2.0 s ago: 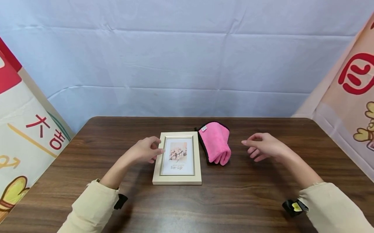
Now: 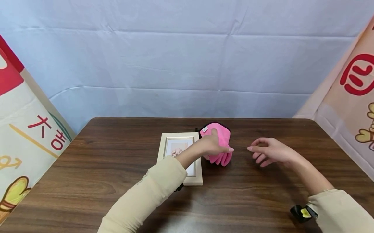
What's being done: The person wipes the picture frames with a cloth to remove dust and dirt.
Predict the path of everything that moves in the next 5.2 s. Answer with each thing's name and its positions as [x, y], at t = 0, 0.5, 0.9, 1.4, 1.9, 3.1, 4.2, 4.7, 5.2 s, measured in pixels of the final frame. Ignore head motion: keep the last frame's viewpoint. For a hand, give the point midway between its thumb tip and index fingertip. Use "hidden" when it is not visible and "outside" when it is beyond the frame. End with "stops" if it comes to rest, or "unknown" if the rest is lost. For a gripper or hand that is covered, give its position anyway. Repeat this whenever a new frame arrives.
pink cloth with black trim: [217, 142] [217, 142] [217, 143] [218, 143] [218, 144] [221, 145] [211, 130] [189, 127] [176, 131]
left hand: [227, 140] [229, 142] [226, 155] [233, 156] [228, 156] [223, 159] [210, 139] [188, 136] [176, 140]
right hand: [253, 146] [253, 148] [254, 149] [256, 147] [258, 147] [257, 148] [251, 148] [240, 149] [232, 151]

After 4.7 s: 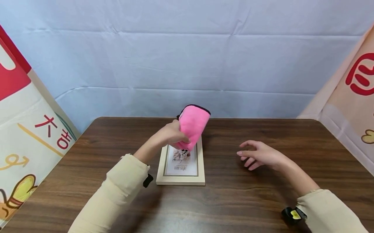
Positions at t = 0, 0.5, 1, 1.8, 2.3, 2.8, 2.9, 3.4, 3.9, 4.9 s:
pink cloth with black trim: [192, 127] [179, 131] [168, 129] [156, 131] [152, 135] [151, 144] [152, 147] [155, 150] [155, 145] [157, 144]
left hand: [190, 136] [178, 140] [167, 142] [155, 142] [151, 145] [152, 155] [153, 157] [156, 160] [158, 152] [161, 152]
right hand: [243, 149] [234, 151] [222, 155] [209, 155] [207, 157] [205, 161] stops

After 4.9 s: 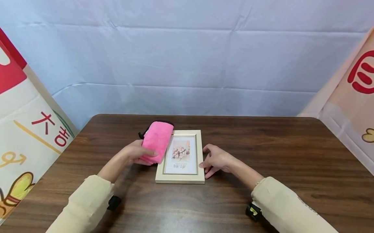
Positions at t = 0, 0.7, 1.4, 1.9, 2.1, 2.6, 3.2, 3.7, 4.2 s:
pink cloth with black trim: [157, 142] [150, 147] [156, 138] [156, 139] [156, 144] [153, 154] [155, 152] [157, 142] [158, 136]
left hand: [160, 150] [154, 156] [160, 146] [160, 148] [159, 153] [156, 164] [156, 162] [159, 151] [161, 144]

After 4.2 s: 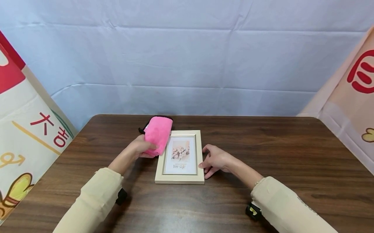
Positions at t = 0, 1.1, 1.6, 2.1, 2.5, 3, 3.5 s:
pink cloth with black trim: [158, 136] [156, 143] [154, 153] [157, 144] [158, 137] [158, 135] [164, 126]
left hand: [161, 145] [160, 153] [158, 162] [160, 154] [161, 146] [161, 144] [167, 136]

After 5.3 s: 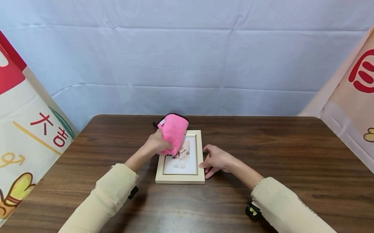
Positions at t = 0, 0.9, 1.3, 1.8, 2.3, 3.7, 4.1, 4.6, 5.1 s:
pink cloth with black trim: [174, 133] [181, 136] [166, 132] [164, 133] [174, 134] [169, 134] [164, 133] [172, 135] [186, 137]
left hand: [175, 142] [179, 144] [167, 142] [166, 142] [175, 142] [168, 143] [165, 142] [173, 142] [185, 145]

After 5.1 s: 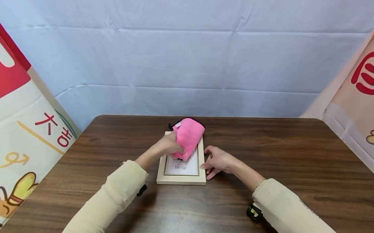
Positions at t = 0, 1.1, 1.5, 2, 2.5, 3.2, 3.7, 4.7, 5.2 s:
pink cloth with black trim: [188, 138] [172, 138] [172, 147] [179, 154] [186, 153] [174, 152] [171, 151] [192, 152] hidden
left hand: [187, 146] [170, 144] [169, 152] [176, 163] [185, 164] [167, 163] [165, 162] [188, 162] unknown

